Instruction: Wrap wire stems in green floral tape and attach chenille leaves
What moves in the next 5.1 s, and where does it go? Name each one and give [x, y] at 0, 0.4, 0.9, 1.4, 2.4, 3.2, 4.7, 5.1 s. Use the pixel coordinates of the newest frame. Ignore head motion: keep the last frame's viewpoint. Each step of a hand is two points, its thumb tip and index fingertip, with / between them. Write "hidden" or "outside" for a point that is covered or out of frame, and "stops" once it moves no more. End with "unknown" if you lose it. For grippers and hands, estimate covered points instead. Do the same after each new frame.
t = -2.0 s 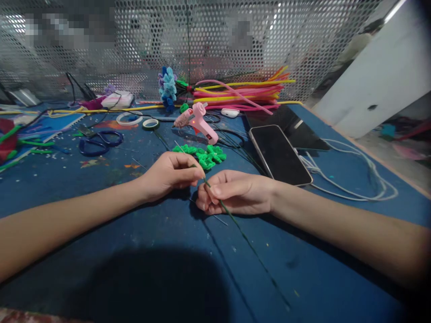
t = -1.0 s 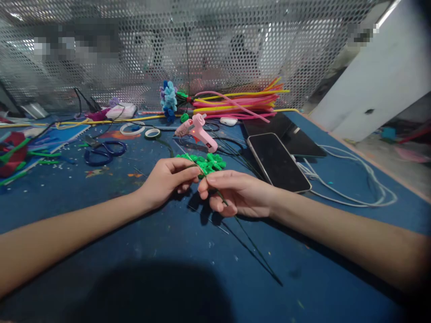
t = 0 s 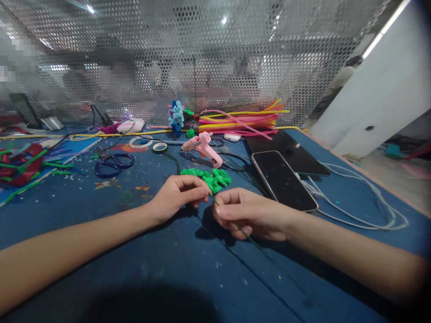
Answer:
green tape-wrapped wire stem: [240, 229] [242, 233] [240, 226] [233, 231] [247, 221] [243, 230] [248, 240] [251, 230]
left hand: [212, 191]/[206, 199] [214, 199]/[212, 203] [215, 195]/[210, 201] [214, 197]/[210, 205] [211, 194]/[210, 200] [210, 190]/[208, 198] [217, 198]/[212, 202] [212, 192]/[211, 196]
right hand: [211, 207]/[222, 219] [213, 221]/[227, 221] [213, 201]/[211, 215] [211, 212]/[217, 217] [213, 210]/[230, 207] [217, 200]/[213, 211] [225, 213]/[220, 203] [218, 196]/[213, 204]

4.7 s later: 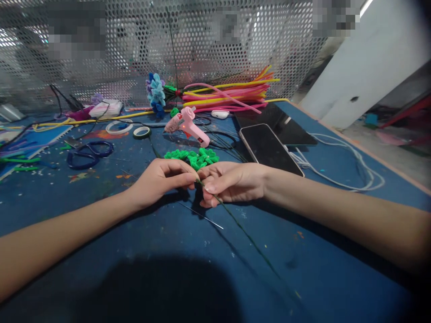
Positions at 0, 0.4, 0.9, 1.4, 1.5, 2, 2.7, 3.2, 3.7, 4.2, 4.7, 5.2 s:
green tape-wrapped wire stem: [232, 217] [235, 207] [243, 203] [235, 210] [243, 208] [251, 202] [242, 208] [247, 214] [241, 225] [250, 220] [244, 217] [243, 231]
left hand: [200, 178]/[196, 184] [194, 173]/[194, 177] [195, 172]/[194, 177] [196, 173]/[195, 177] [195, 173]/[195, 177] [195, 173]/[197, 176] [196, 172]/[195, 175] [195, 173]/[195, 170] [195, 172]/[192, 178] [195, 171]/[193, 177] [196, 172]/[195, 177] [195, 172]/[196, 175]
right hand: [206, 193]/[203, 183] [199, 176]/[195, 185] [201, 188]/[213, 186] [201, 185]/[206, 187] [201, 186]/[208, 186] [199, 182]/[207, 185] [200, 185]/[208, 186] [196, 180]/[201, 190] [194, 186]/[197, 191] [195, 177]/[197, 188] [199, 190]/[212, 185] [202, 184]/[203, 190]

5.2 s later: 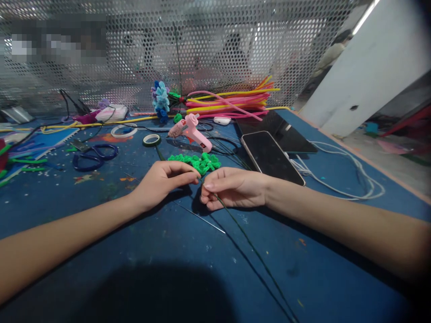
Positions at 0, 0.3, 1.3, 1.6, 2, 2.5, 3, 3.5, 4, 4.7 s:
green tape-wrapped wire stem: [245, 236] [250, 234] [259, 237] [264, 219] [262, 216] [257, 221] [255, 223] [237, 229] [213, 235] [226, 229]
left hand: [199, 176]/[199, 179] [199, 176]/[200, 180] [196, 172]/[198, 174] [196, 179]/[198, 180] [197, 184]/[196, 184] [196, 188]/[197, 189] [196, 190]/[194, 192] [196, 188]/[193, 191] [196, 182]/[189, 189] [193, 179]/[190, 182]
right hand: [206, 188]/[206, 194] [203, 192]/[213, 191] [196, 186]/[206, 189] [197, 187]/[200, 199] [201, 191]/[203, 206] [196, 191]/[198, 206] [192, 190]/[194, 206] [210, 206]/[212, 219] [199, 203]/[194, 214] [188, 194]/[197, 206]

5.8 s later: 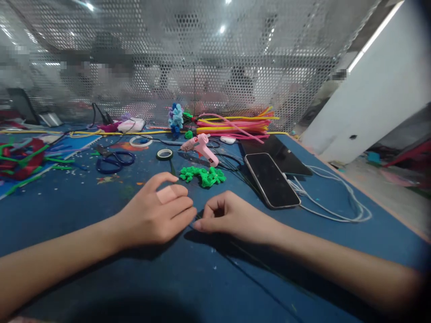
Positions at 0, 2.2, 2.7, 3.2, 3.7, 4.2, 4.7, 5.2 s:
green tape-wrapped wire stem: [246, 253] [162, 253] [166, 253] [170, 252] [173, 252] [239, 197] [252, 150] [244, 162]
blue-handled scissors: [111, 160] hidden hidden [178, 184] [91, 184] stops
left hand: [189, 211]/[193, 212] [144, 231]/[158, 225] unknown

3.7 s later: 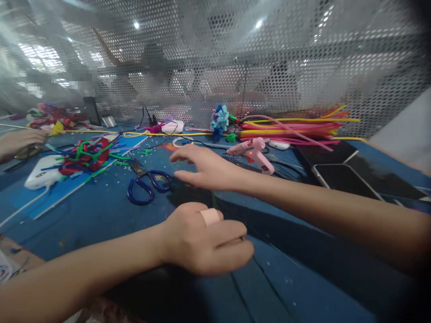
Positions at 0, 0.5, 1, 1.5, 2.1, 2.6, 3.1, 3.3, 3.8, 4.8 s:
green tape-wrapped wire stem: [263, 274] [353, 222] [372, 159] [350, 174] [318, 184] [211, 155] [198, 138] [199, 153] [200, 160] [204, 159]
pink hot glue gun: [254, 153] [254, 153] [254, 153] [254, 153] [254, 153] [253, 146] [289, 180] [320, 209] [305, 208] [308, 210]
left hand: [240, 245]/[247, 243] [283, 239]/[285, 239] [329, 259]/[312, 246] [313, 256]/[308, 247] [327, 266]/[312, 250] [231, 183]/[224, 180] [228, 194]/[228, 193] [230, 197]/[232, 197] stops
right hand: [178, 174]/[171, 164] [302, 222]/[295, 227] [309, 213]/[326, 229] [310, 214]/[318, 233] [305, 212]/[298, 212] [249, 156]/[257, 157] unknown

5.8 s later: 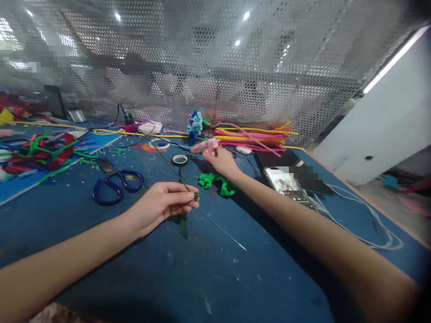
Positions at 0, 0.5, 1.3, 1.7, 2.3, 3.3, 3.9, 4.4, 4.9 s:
green tape-wrapped wire stem: [172, 163] [181, 180] [183, 185] [180, 188] [180, 188] [168, 190] [168, 192] [170, 190] [174, 192]
left hand: [196, 197]/[198, 195] [204, 210]/[202, 214] [210, 208]/[211, 207] [214, 210]/[216, 206] [217, 209]/[218, 209] [216, 210]/[216, 212] [216, 210]/[216, 211] [216, 211]/[216, 219] [215, 214]/[212, 227]
right hand: [206, 153]/[212, 156] [222, 209]/[222, 206] [213, 216]/[213, 213] [218, 215]/[217, 222] [221, 212]/[218, 226] [221, 212]/[213, 210] [225, 214]/[227, 199] [226, 220]/[214, 218] [223, 249]/[215, 245]

